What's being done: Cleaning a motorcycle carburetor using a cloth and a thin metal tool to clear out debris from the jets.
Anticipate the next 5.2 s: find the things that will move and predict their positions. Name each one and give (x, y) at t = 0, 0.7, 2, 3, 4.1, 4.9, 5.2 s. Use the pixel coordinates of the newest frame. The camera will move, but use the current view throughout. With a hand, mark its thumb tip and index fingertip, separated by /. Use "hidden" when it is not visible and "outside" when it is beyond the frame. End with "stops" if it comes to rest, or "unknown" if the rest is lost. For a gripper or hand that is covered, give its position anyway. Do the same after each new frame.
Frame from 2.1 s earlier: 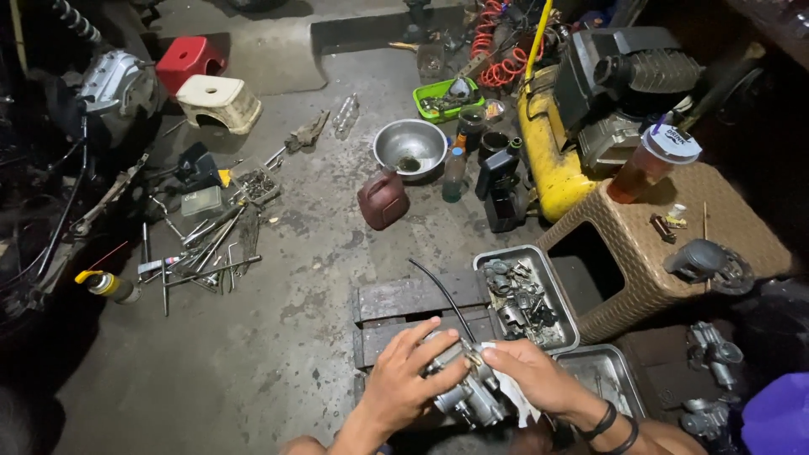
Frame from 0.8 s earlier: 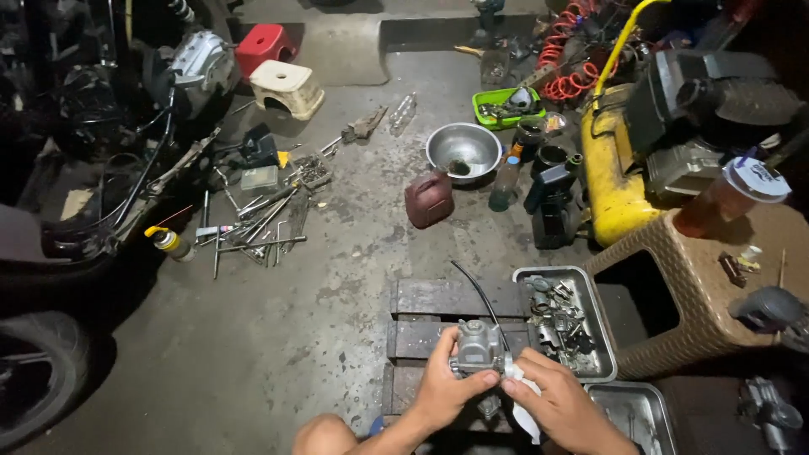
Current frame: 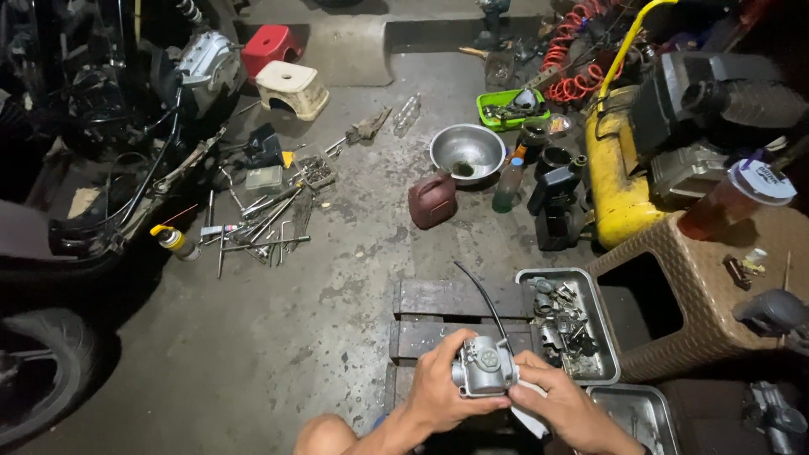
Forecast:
silver metal carburetor: (484, 368) (481, 360) (493, 368) (483, 351) (483, 366) (493, 357) (495, 357)
white cloth: (528, 408) (528, 396) (529, 356) (522, 364) (551, 361) (550, 356) (545, 361)
left hand: (507, 401)/(475, 335) (503, 395)/(477, 330) (515, 400)/(490, 336) (509, 382)/(476, 317) (471, 395)/(501, 311) (468, 345)/(502, 310) (500, 364)/(503, 316)
right hand: (511, 385)/(498, 400) (503, 389)/(495, 387) (536, 358)/(524, 349) (527, 359)/(513, 357) (538, 361)/(548, 349) (533, 356)/(540, 347) (525, 362)/(533, 349)

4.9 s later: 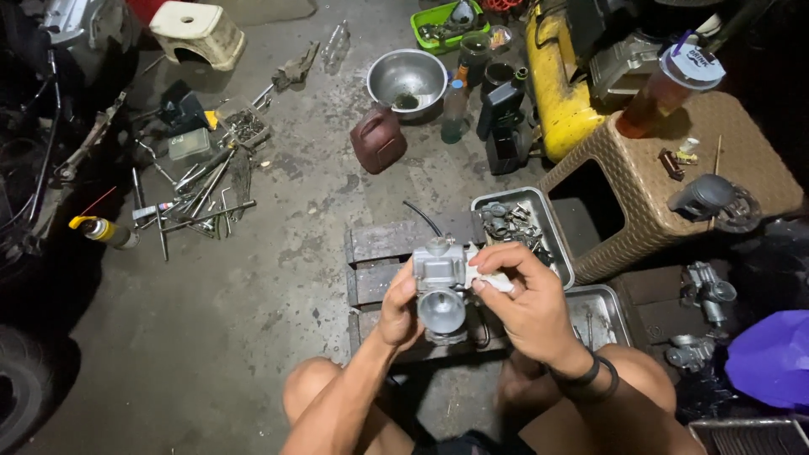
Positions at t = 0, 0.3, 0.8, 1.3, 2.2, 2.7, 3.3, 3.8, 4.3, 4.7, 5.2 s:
silver metal carburetor: (441, 288) (440, 287) (434, 287) (428, 277) (545, 288) (511, 286) (440, 266) (452, 276) (453, 285) (454, 297) (454, 297)
white cloth: (489, 277) (486, 283) (489, 283) (480, 301) (764, 277) (671, 272) (707, 252) (575, 285) (551, 253) (556, 274) (552, 297)
thin wooden skewer: (718, 157) (718, 157) (718, 157) (718, 157) (718, 157) (761, 162) outside (520, 126) (469, 205) (517, 258) (508, 268)
left hand: (412, 281)/(446, 241) (444, 294)/(446, 246) (444, 295)/(432, 247) (436, 274)/(412, 246) (538, 269)/(521, 255) (509, 272)/(486, 253) (452, 270)/(433, 246) (469, 268)/(439, 233) (470, 230)/(497, 245) (519, 273)/(515, 279) (499, 283)/(491, 284)
right hand: (474, 281)/(479, 271) (468, 288)/(473, 273) (488, 261)/(493, 257) (466, 272)/(461, 267) outside (690, 228)/(685, 223) (785, 203)/(772, 208) (564, 229)/(559, 233) (588, 228)/(569, 187) (594, 222)/(593, 191) (549, 244)/(553, 231)

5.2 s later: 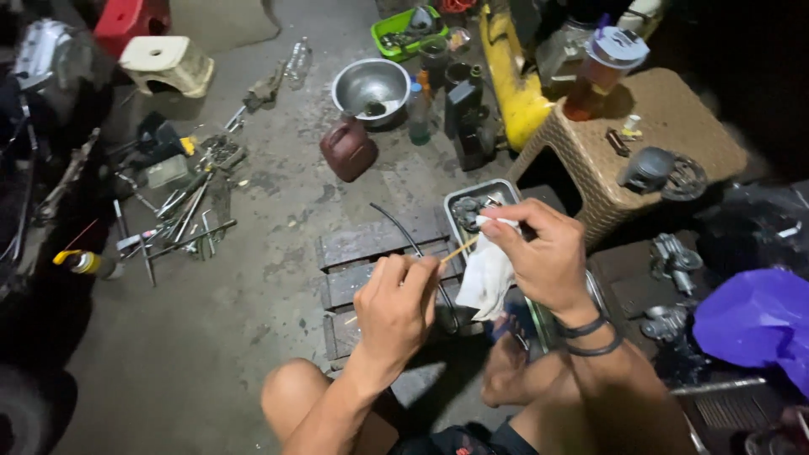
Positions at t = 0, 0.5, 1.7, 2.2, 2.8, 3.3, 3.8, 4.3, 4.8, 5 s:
silver metal carburetor: (389, 280) (389, 280) (389, 280) (389, 280) (408, 277) (398, 251) (407, 255) (387, 270) (389, 277) (388, 277)
white cloth: (488, 272) (475, 282) (491, 283) (500, 268) (518, 265) (495, 290) (453, 289) (417, 292) (426, 309) (425, 310)
thin wooden skewer: (458, 252) (444, 272) (608, 206) (614, 217) (608, 178) (593, 190) (551, 202) (475, 208) (461, 191) (486, 175)
left hand: (440, 264)/(434, 266) (423, 288)/(425, 291) (491, 292)/(490, 284) (402, 248)/(425, 208) (434, 311)/(398, 245) (412, 268)/(380, 227) (430, 273)/(392, 224) (412, 284)/(378, 236) (412, 298)/(382, 243) (412, 298)/(384, 245)
right hand: (480, 222)/(483, 209) (471, 251)/(469, 243) (518, 204)/(494, 203) (553, 203)/(529, 199) (530, 179)/(518, 175) (500, 215)/(490, 229) (449, 231)/(444, 239) (395, 247)/(400, 259) (412, 250)/(420, 263) (410, 246)/(419, 262)

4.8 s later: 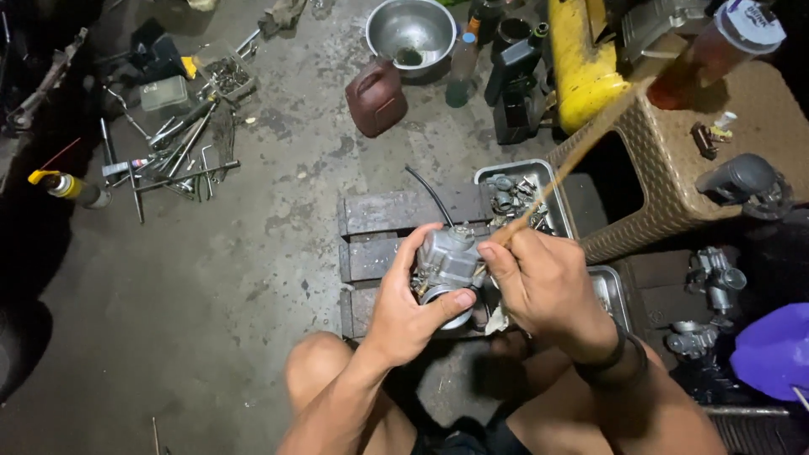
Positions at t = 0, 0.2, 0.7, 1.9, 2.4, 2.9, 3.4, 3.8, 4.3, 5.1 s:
white cloth: (497, 318) (497, 320) (502, 328) (512, 337) (509, 330) (510, 323) (511, 325) (486, 333) (485, 341) (476, 343)
thin wooden skewer: (556, 178) (599, 163) (526, 167) (508, 158) (529, 157) (554, 157) (659, 256) (626, 313) (616, 254) (617, 260)
left hand: (476, 300)/(438, 225) (477, 301)/(440, 227) (481, 300)/(443, 225) (484, 307)/(448, 230) (486, 307)/(448, 230) (488, 307)/(444, 228) (485, 299)/(434, 229) (467, 290)/(424, 233) (466, 294)/(415, 238) (459, 291)/(419, 240)
right hand: (489, 244)/(492, 259) (489, 239)/(493, 259) (485, 246)/(493, 268) (484, 246)/(497, 272) (489, 249)/(503, 274) (494, 240)/(511, 271) (503, 264)/(498, 278) (470, 282)/(472, 284) (477, 268)/(466, 279) (470, 276)/(464, 286)

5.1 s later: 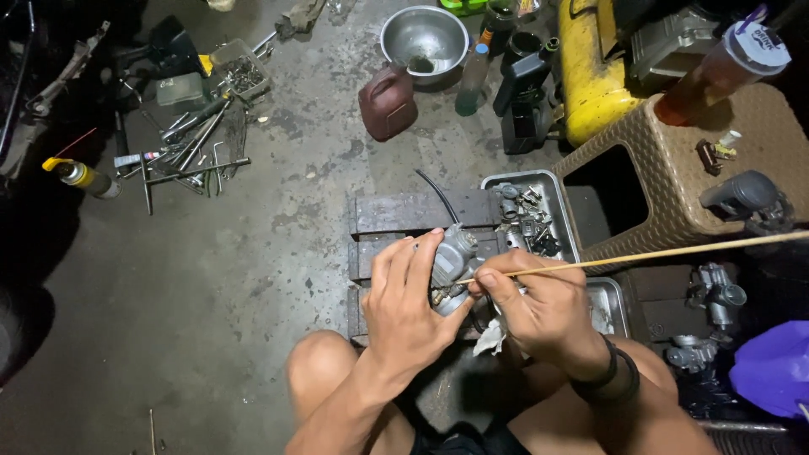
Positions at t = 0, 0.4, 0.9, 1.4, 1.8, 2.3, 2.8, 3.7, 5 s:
silver metal carburetor: (451, 268) (448, 264) (450, 261) (461, 261) (470, 260) stops
white cloth: (490, 335) (488, 335) (494, 332) (498, 330) (510, 334) (520, 327) (508, 328) (504, 325) (499, 330)
thin wooden skewer: (632, 258) (606, 253) (562, 199) (546, 208) (547, 169) (657, 264) (632, 221) (639, 239) (625, 256)
left hand: (473, 286)/(437, 233) (470, 279)/(436, 229) (466, 280)/(436, 222) (470, 283)/(450, 223) (491, 283)/(458, 222) (503, 293)/(458, 227) (500, 293)/(460, 227) (496, 294)/(461, 225) (489, 299)/(458, 227)
right hand: (488, 269)/(479, 279) (479, 269)/(472, 271) (466, 261)/(473, 264) (472, 261)/(478, 264) (487, 250)/(498, 268) (514, 256)/(503, 252) (493, 268)/(503, 271) (493, 267)/(496, 266) (490, 265)/(490, 275)

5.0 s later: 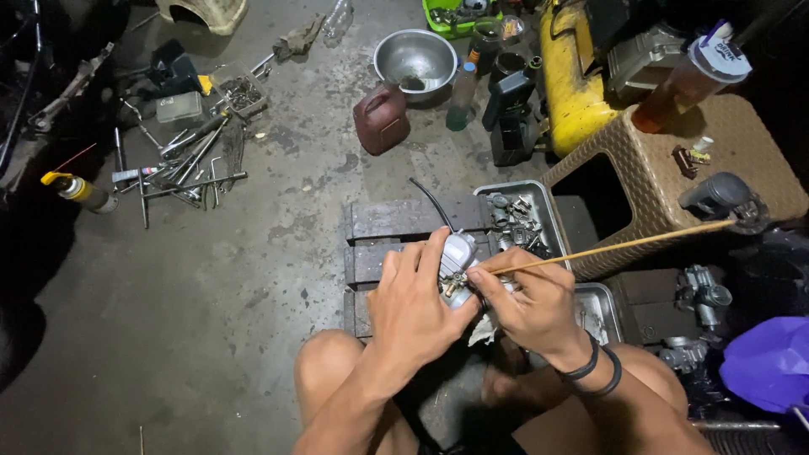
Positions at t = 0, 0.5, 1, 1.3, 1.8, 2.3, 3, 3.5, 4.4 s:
silver metal carburetor: (458, 268) (457, 268) (468, 274) (469, 266) (464, 247) (456, 266) (442, 290) (427, 289) (449, 289)
white cloth: (484, 326) (482, 326) (507, 315) (514, 312) (496, 322) (509, 332) (490, 358) (489, 324) (538, 320)
thin wooden skewer: (599, 250) (586, 241) (618, 205) (657, 248) (597, 205) (588, 210) (584, 218) (598, 295) (645, 287)
left hand: (475, 299)/(444, 230) (472, 295)/(443, 229) (484, 328)/(455, 225) (491, 321)/(449, 220) (491, 298)/(425, 212) (440, 269)/(401, 231) (413, 267)/(430, 230) (417, 279)/(412, 227) (434, 287)/(435, 229)
right hand: (474, 264)/(474, 274) (468, 267)/(468, 276) (495, 252)/(499, 260) (509, 254)/(511, 259) (527, 233)/(523, 237) (557, 226)/(541, 234) (532, 254)/(520, 263) (470, 275)/(474, 264) (528, 270)/(527, 278)

